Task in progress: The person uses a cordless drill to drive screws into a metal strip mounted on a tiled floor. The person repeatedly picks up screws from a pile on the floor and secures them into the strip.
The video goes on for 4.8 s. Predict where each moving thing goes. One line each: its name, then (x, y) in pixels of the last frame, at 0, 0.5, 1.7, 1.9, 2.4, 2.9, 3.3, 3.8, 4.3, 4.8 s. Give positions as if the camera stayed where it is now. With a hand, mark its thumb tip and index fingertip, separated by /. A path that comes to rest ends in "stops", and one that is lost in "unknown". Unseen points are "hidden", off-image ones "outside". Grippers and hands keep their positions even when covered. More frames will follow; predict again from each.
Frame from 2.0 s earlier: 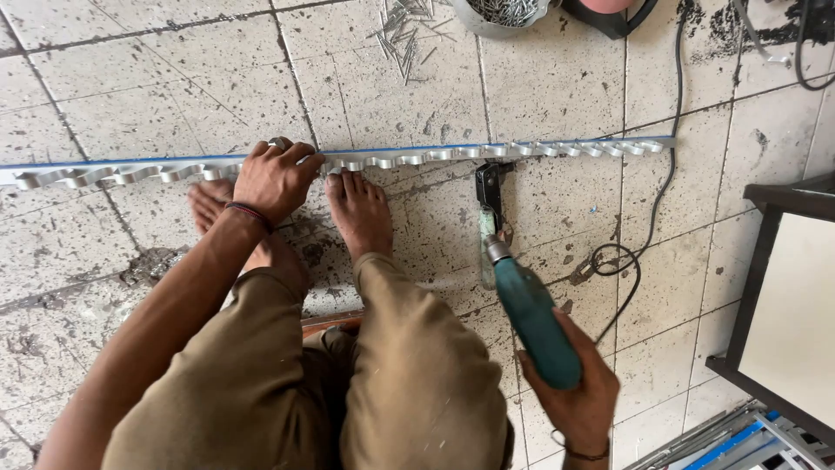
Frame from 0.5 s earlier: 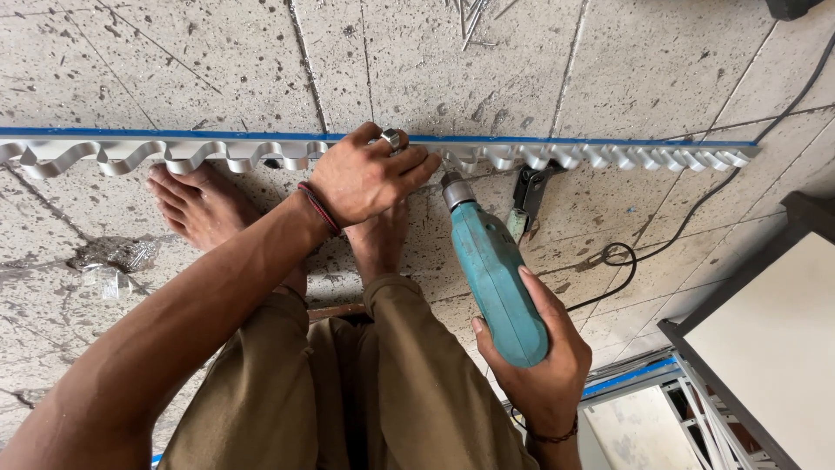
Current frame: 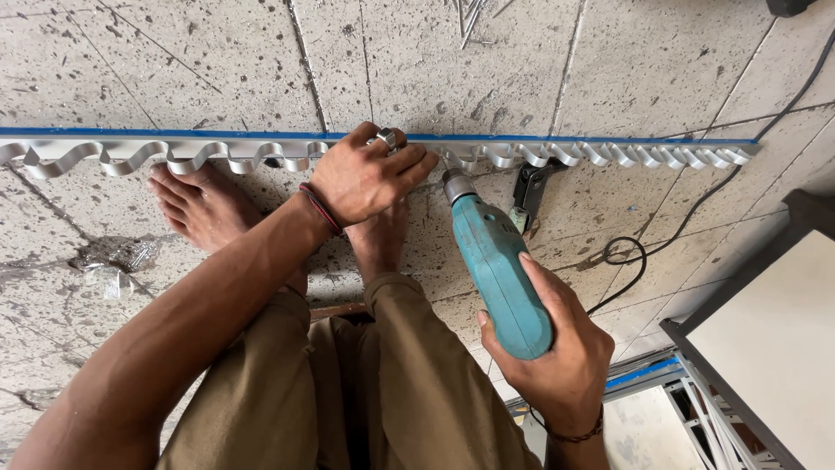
teal electric drill: (498, 274) (484, 275) (514, 280) (517, 277) (517, 249) (521, 264) (546, 305) (540, 308) (538, 310) (528, 323)
long wavy metal strip with blue edge: (352, 150) (364, 151) (430, 167) (435, 168) (454, 158) (440, 149) (436, 146) (437, 159) (438, 163) (434, 148)
left hand: (410, 173)/(436, 150) (423, 167)/(428, 151) (424, 174)/(446, 162) (424, 181)/(448, 171) (428, 175)/(446, 162) (421, 169)/(437, 153) (414, 171)/(436, 152) (421, 173)/(434, 162) (428, 181)/(445, 159) (402, 169)/(427, 148)
right hand: (487, 314)/(527, 258) (472, 315)/(512, 259) (483, 327)/(539, 256) (488, 306)/(530, 280) (490, 276)/(514, 254) (492, 294)/(522, 272) (522, 341)/(563, 299) (519, 338)/(558, 307) (512, 343)/(549, 310) (510, 357)/(541, 323)

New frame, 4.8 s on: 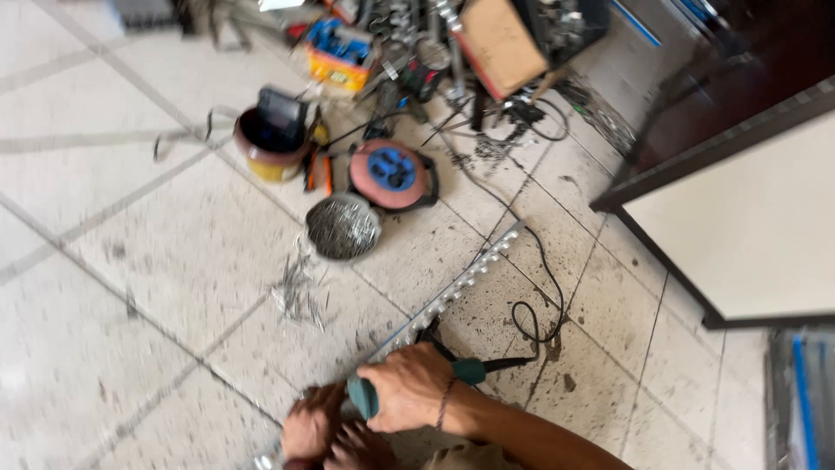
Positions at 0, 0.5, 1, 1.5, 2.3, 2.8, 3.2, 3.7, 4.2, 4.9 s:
teal electric drill: (364, 396) (372, 392) (424, 405) (373, 417) (352, 417) (338, 427) (330, 430) (327, 427) (323, 427) (319, 430)
long wavy metal strip with blue edge: (347, 381) (295, 428) (292, 428) (273, 438) (276, 436) (277, 434) (280, 435) (277, 435) (275, 438) (292, 423)
left hand: (339, 408)/(343, 385) (334, 399)/(335, 397) (324, 408)/(323, 380) (309, 417)/(310, 401) (314, 413)/(314, 403) (311, 416)/(314, 405) (315, 419)/(315, 403) (311, 417)/(313, 404) (309, 417)/(311, 408) (312, 421)/(317, 402)
right hand: (369, 418)/(377, 391) (395, 418)/(373, 373) (440, 441)/(429, 382) (389, 443)/(372, 398) (366, 444)/(350, 396) (374, 463)/(323, 415) (367, 462)/(316, 416) (346, 458)/(316, 413) (339, 458)/(311, 415) (341, 464)/(311, 410)

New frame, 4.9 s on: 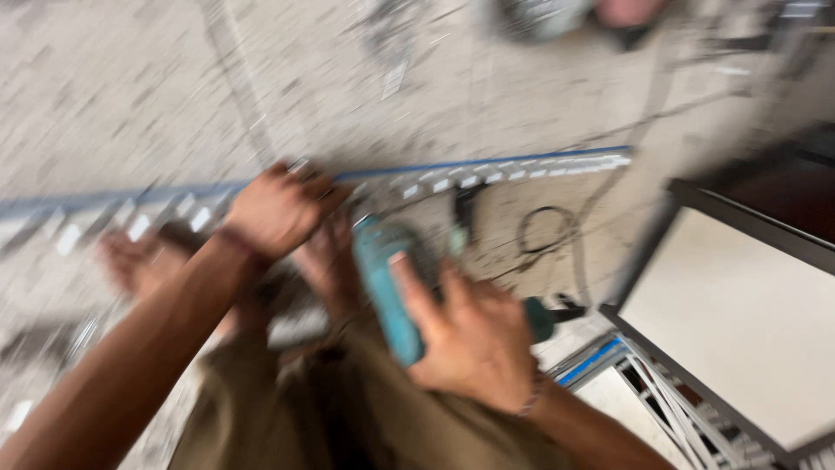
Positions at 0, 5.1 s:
teal electric drill: (391, 281) (539, 366)
long wavy metal strip with blue edge: (307, 193) (552, 290)
left hand: (334, 209)/(349, 190) (395, 194)/(389, 197)
right hand: (397, 334)/(399, 255) (530, 400)/(554, 356)

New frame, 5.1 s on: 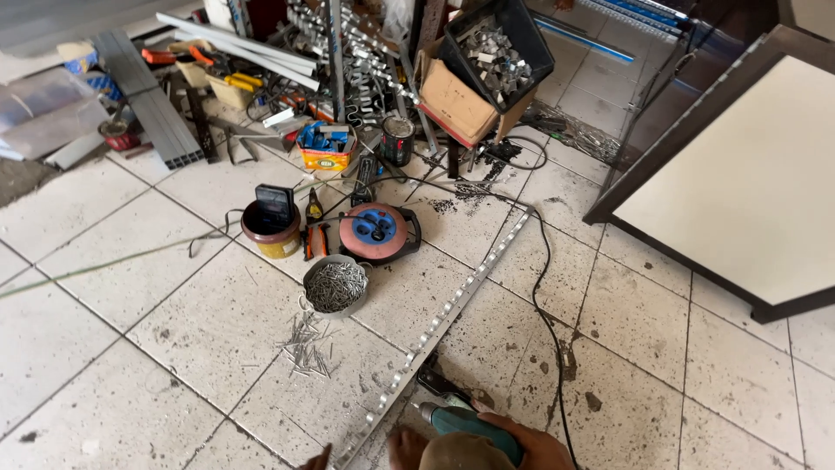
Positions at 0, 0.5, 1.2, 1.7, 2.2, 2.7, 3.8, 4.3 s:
teal electric drill: (470, 426) (477, 423) (526, 444) (461, 424) (463, 431) (467, 438) (412, 382) (400, 377)
long wavy metal strip with blue edge: (407, 368) (407, 368) (407, 368) (407, 368) (411, 365) (360, 395) (350, 361) (348, 350)
left hand: (408, 428)/(408, 434) (418, 424)/(423, 431) (298, 452)/(291, 436) (338, 456)/(328, 437) (374, 433)/(369, 424) (367, 435)/(369, 427) (383, 407)/(377, 392) (376, 404)/(380, 395)
right hand: (487, 455)/(485, 408) (480, 455)/(486, 402) outside/(524, 423) (484, 466)/(475, 409) unknown

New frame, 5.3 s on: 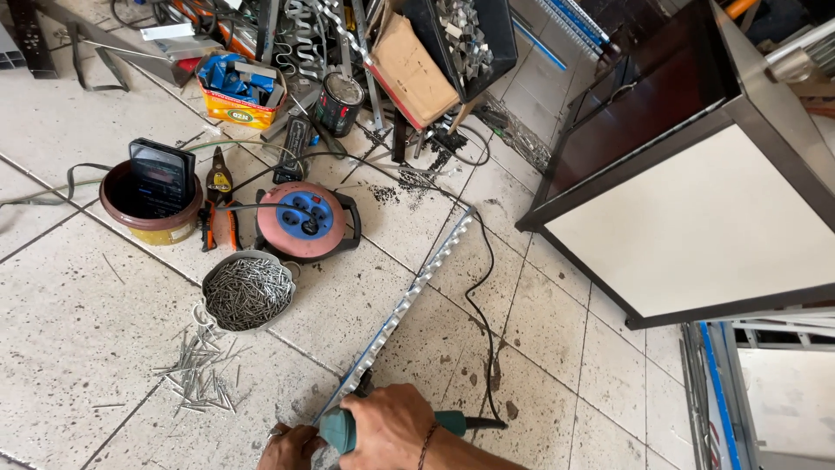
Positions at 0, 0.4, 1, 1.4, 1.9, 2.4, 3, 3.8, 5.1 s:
teal electric drill: (342, 428) (342, 434) (336, 430) (326, 436) (335, 442) (338, 440) (337, 441) (332, 443) (399, 467)
long wavy metal strip with blue edge: (348, 385) (340, 397) (307, 427) (296, 439) (293, 439) (292, 436) (291, 436) (288, 437) (280, 448)
left hand: (325, 443)/(322, 434) (321, 441)/(316, 443) (326, 440)/(319, 445) (323, 440)/(324, 446) (320, 439)/(322, 448) (320, 438)/(321, 447) (319, 439)/(321, 449) (313, 438)/(316, 449) (304, 446)/(296, 440)
right hand: (332, 458)/(353, 429) (344, 463)/(349, 407) (338, 460)/(345, 414) (337, 462)/(335, 413) outside/(344, 420) outside/(343, 420) outside/(344, 418) outside/(333, 421) outside/(407, 444)

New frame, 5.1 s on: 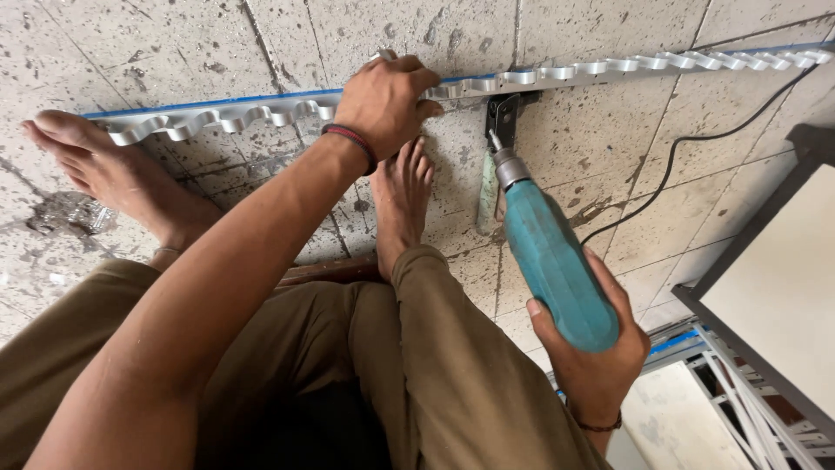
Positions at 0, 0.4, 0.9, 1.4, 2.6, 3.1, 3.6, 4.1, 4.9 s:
teal electric drill: (556, 261) (503, 241) (490, 197) (490, 188) (515, 173) (522, 181) (523, 192) (521, 185) (502, 177)
long wavy metal strip with blue edge: (450, 89) (429, 93) (432, 90) (433, 89) (444, 96) (451, 95) (456, 95) (454, 95) (448, 96)
left hand: (442, 105)/(435, 88) (420, 112)/(405, 109) (418, 103)/(407, 103) (412, 107)/(406, 104) (409, 125)/(424, 101) (423, 147)/(431, 123) (418, 122)/(422, 103) (411, 127)/(418, 106) (412, 120)/(418, 109)
right hand: (532, 302)/(588, 255) (485, 283)/(534, 234) (477, 238)/(520, 182) (479, 228)/(519, 169) (495, 226)/(535, 139) (500, 234)/(537, 144) (504, 244)/(529, 147) (506, 223)/(531, 148) (490, 234)/(529, 150)

